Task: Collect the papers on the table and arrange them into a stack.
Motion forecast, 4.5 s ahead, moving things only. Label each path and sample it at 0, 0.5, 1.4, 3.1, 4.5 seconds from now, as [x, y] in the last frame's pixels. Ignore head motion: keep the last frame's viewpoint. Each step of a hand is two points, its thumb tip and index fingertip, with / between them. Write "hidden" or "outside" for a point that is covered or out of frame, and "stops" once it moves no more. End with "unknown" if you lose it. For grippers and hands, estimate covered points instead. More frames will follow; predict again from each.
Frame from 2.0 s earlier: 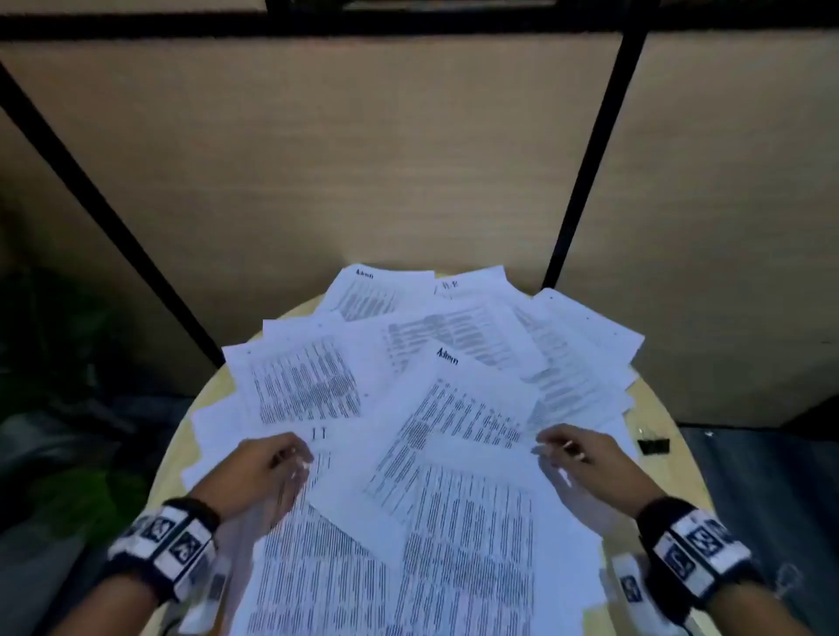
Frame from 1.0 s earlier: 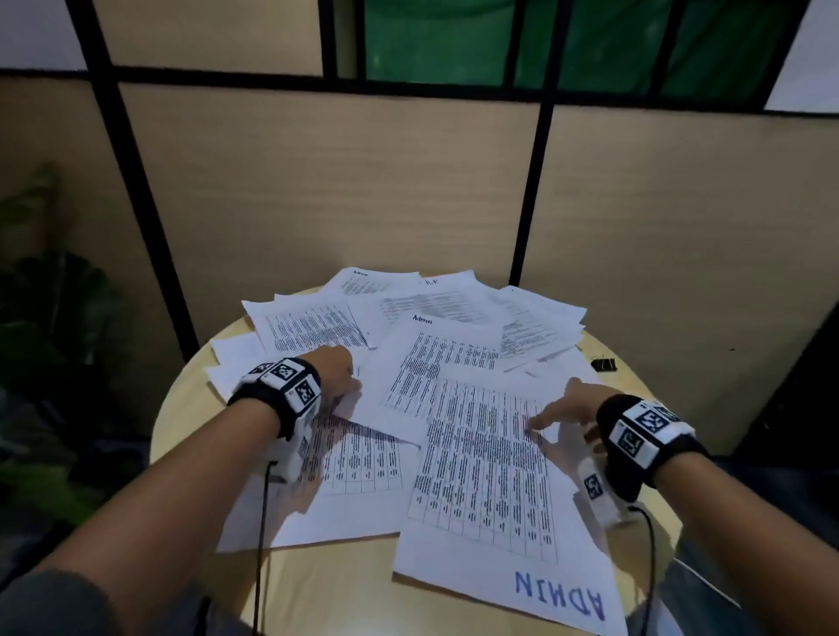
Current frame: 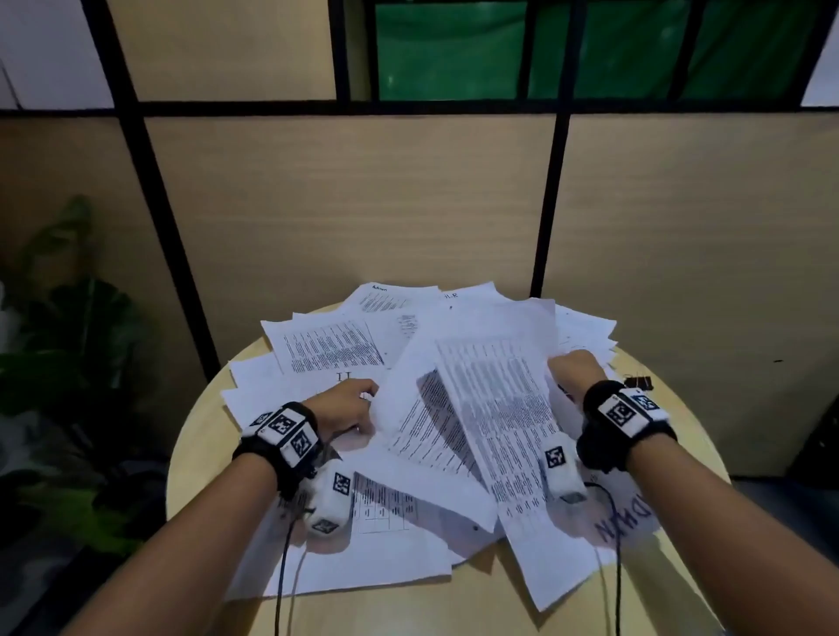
stack of printed papers: [498, 426] [475, 412] [428, 387] [312, 388] [338, 391]
bunch of printed table sheets: hidden hidden hidden [441, 335] [532, 343]
left hand: [357, 432]/[375, 414] [362, 415]/[374, 391] [358, 362]/[366, 373] [265, 368]/[263, 364] [298, 367]/[297, 362]
right hand: [556, 369]/[555, 375] [556, 360]/[558, 362] [491, 346]/[500, 343] [468, 344]/[475, 347] [581, 341]/[579, 351]

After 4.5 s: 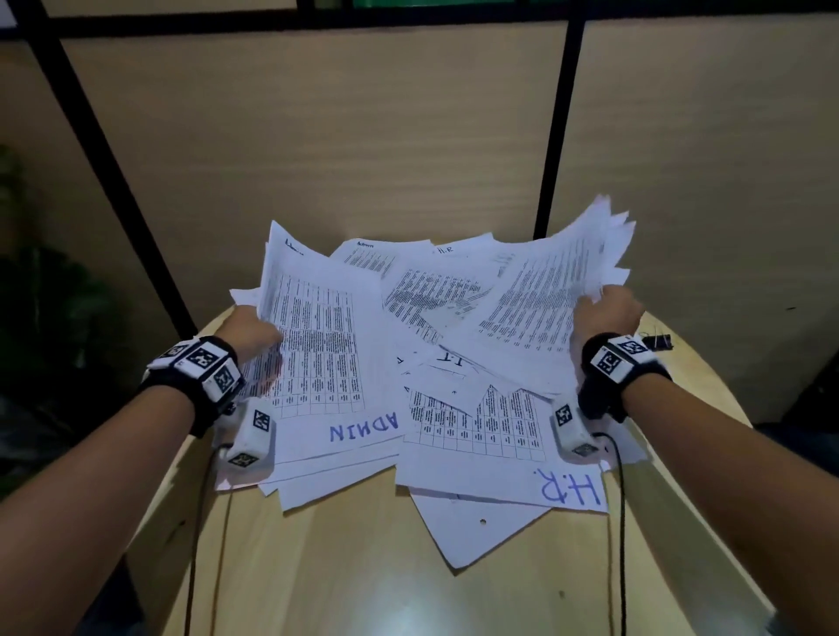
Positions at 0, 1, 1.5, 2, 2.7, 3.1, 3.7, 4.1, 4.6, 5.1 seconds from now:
stack of printed papers: [325, 361] [325, 318] [341, 340] [346, 303] [388, 321] [396, 316] [348, 258] [345, 258] [341, 262] [331, 270]
bunch of printed table sheets: [537, 302] [493, 173] [476, 275] [463, 352] [441, 312] [407, 307] hidden hidden hidden hidden
left hand: [273, 339]/[272, 333] [272, 302]/[284, 291] [300, 330]/[312, 319] [335, 324]/[343, 316] [320, 305]/[324, 297] [299, 259]/[351, 276] [303, 262]/[290, 238] [285, 222]/[272, 212] [235, 223]/[236, 281] [208, 87]/[200, 102]
right hand: [597, 299]/[595, 310] [563, 152]/[550, 145] unknown

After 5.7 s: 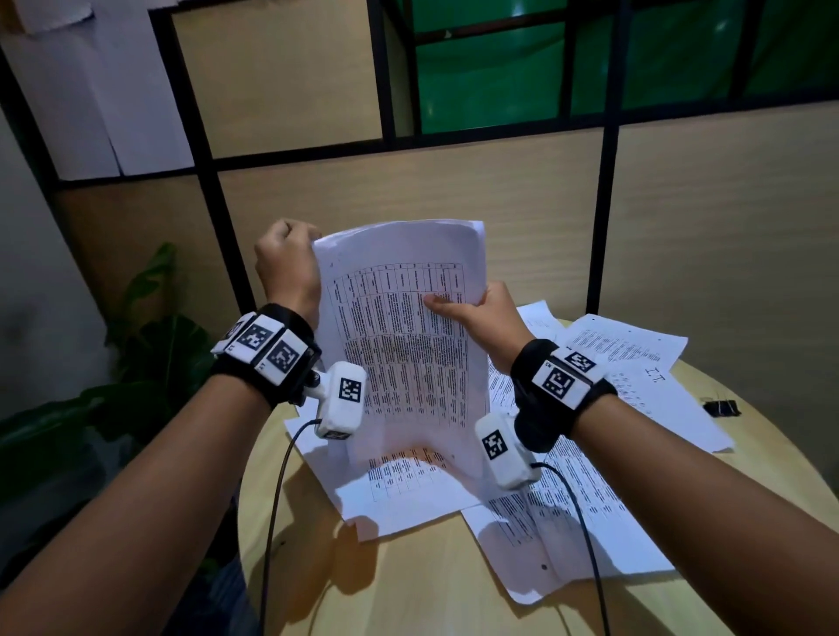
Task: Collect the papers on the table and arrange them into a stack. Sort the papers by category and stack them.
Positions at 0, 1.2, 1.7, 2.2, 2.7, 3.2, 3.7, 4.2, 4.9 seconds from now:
stack of printed papers: [404, 348] [327, 442] [330, 442] [329, 443] [332, 444] [320, 453] [327, 441] [329, 437] [314, 441]
printed sheets marked with large I.T: hidden [495, 372] [481, 365] [491, 314] [481, 202] [387, 397] [484, 391] [530, 459] [541, 352]
left hand: [307, 235]/[317, 239] [279, 450]/[285, 438] [279, 453]/[288, 439] [279, 451]/[288, 440] [278, 451]/[287, 443] [280, 451]/[281, 447] [278, 449]/[286, 434] [278, 451]/[282, 437] [261, 453]/[268, 432]
right hand: [426, 301]/[432, 292] [522, 413]/[570, 392] [508, 367]/[525, 379] [531, 339]/[533, 336] [512, 264]/[519, 249] [443, 383]/[453, 375] [550, 365]/[545, 380] [573, 465]/[627, 450] [566, 350]/[593, 333]

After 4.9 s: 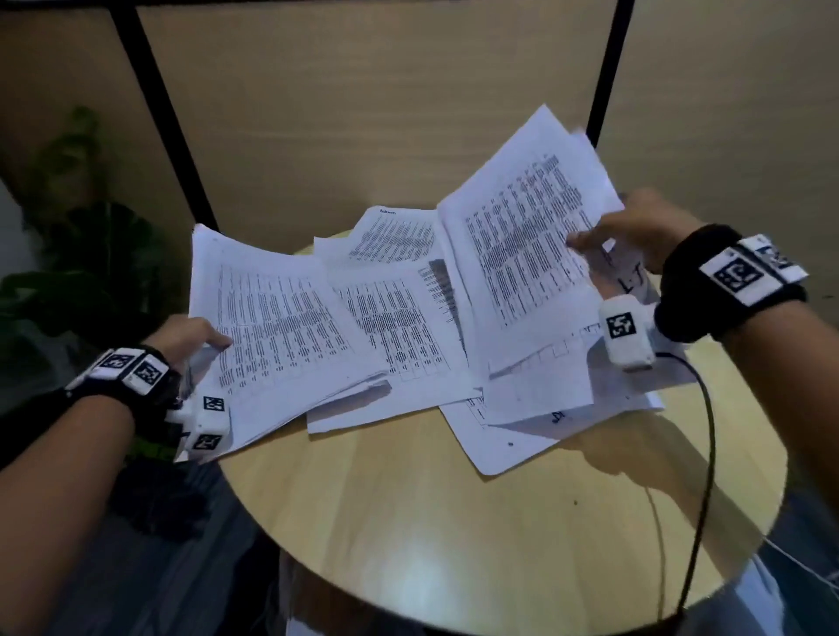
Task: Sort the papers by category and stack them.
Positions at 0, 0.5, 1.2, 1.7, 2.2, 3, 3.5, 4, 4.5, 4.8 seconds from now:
stack of printed papers: [282, 334] [259, 342] [309, 298] [374, 242] [356, 145] [367, 228] [368, 235] [376, 229] [332, 303] [323, 332]
printed sheets marked with large I.T: [527, 243] [385, 327] [448, 94] [412, 214] [356, 129] hidden hidden hidden hidden hidden
printed sheets marked with small IT: hidden [516, 263] [516, 263] [516, 263] [516, 263] [516, 263] [516, 263] [516, 263] [475, 281] [459, 280]
left hand: [224, 344]/[230, 324] [224, 352]/[225, 343] [272, 291]/[271, 279] [298, 229]/[307, 215] [320, 169]/[288, 161] [283, 115]/[291, 133] [234, 47]/[255, 79] [336, 221]/[329, 198] [295, 277]/[289, 271] [279, 321]/[278, 312]
right hand: [555, 240]/[582, 226] [423, 319]/[445, 319] [509, 143]/[533, 92] [448, 244]/[459, 244] [410, 194]/[430, 178] [392, 229]/[417, 218] [408, 243]/[414, 232] [397, 226]/[428, 231] [518, 291]/[530, 294] [490, 271]/[505, 272]

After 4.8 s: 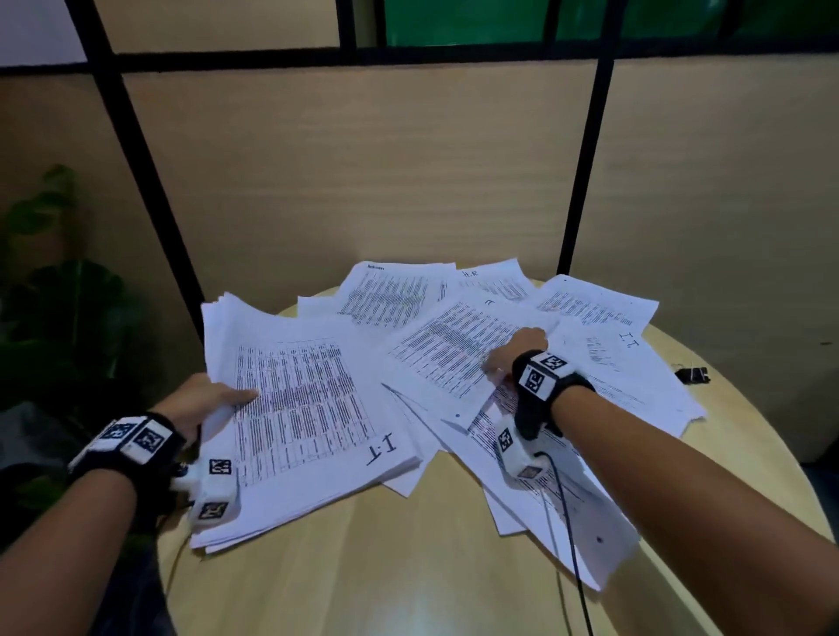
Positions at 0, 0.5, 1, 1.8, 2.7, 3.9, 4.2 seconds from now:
stack of printed papers: [304, 409] [305, 415] [300, 416] [298, 409] [301, 408] [339, 429] [337, 427]
printed sheets marked with small IT: [452, 348] [410, 307] [387, 245] [535, 388] [503, 405] [339, 420] hidden
left hand: [254, 401]/[253, 388] [251, 398]/[256, 382] [250, 398]/[255, 381] [250, 398]/[247, 387] [255, 397]/[259, 381] [276, 412]/[282, 391] [275, 412]/[280, 390]
right hand: [485, 337]/[501, 336] [445, 299]/[453, 300] [423, 252]/[428, 242] [583, 386]/[599, 374] [559, 393]/[564, 359] [506, 395]/[522, 394] [490, 394]/[515, 383]

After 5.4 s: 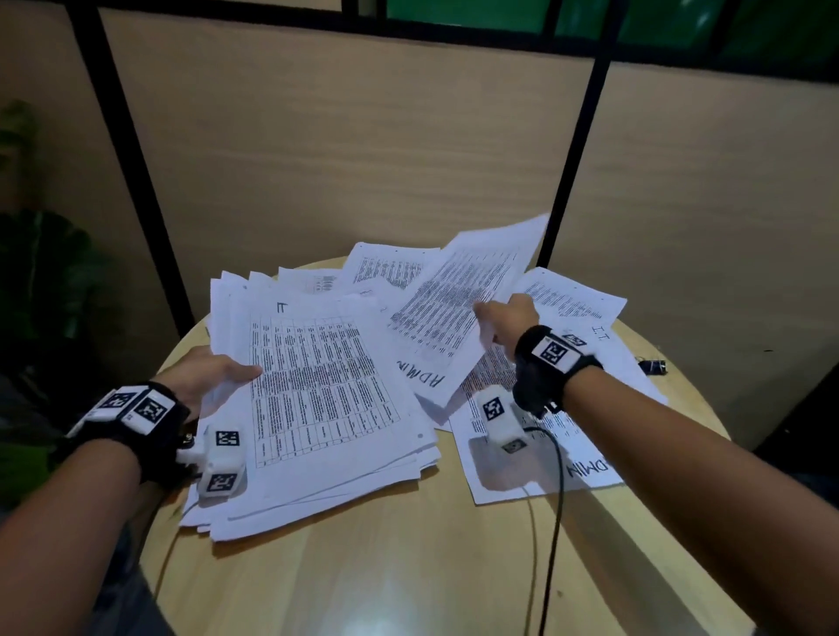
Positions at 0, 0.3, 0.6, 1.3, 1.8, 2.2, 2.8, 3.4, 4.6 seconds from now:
stack of printed papers: [319, 397] [320, 395] [321, 392] [323, 395] [215, 403] [211, 405] [213, 404] [230, 398] [335, 403]
printed sheets marked ADMIN in black: [459, 304] [524, 275] [523, 389] [545, 257] [472, 205] [378, 359] [384, 355] [469, 248] [462, 375]
left hand: [254, 377]/[261, 354] [254, 376]/[262, 355] [255, 376]/[260, 357] [254, 377]/[263, 352] [149, 380]/[136, 375] [150, 382]/[136, 383] [151, 382]/[130, 376] [167, 364]/[160, 344] [331, 366]/[311, 357]
right hand: [478, 310]/[489, 322] [568, 280]/[574, 286] [561, 383]/[588, 385] [578, 243]/[587, 243] [511, 232]/[517, 228] [423, 347]/[439, 358] [438, 342]/[446, 343] [522, 244]/[527, 249] [520, 373]/[526, 375]

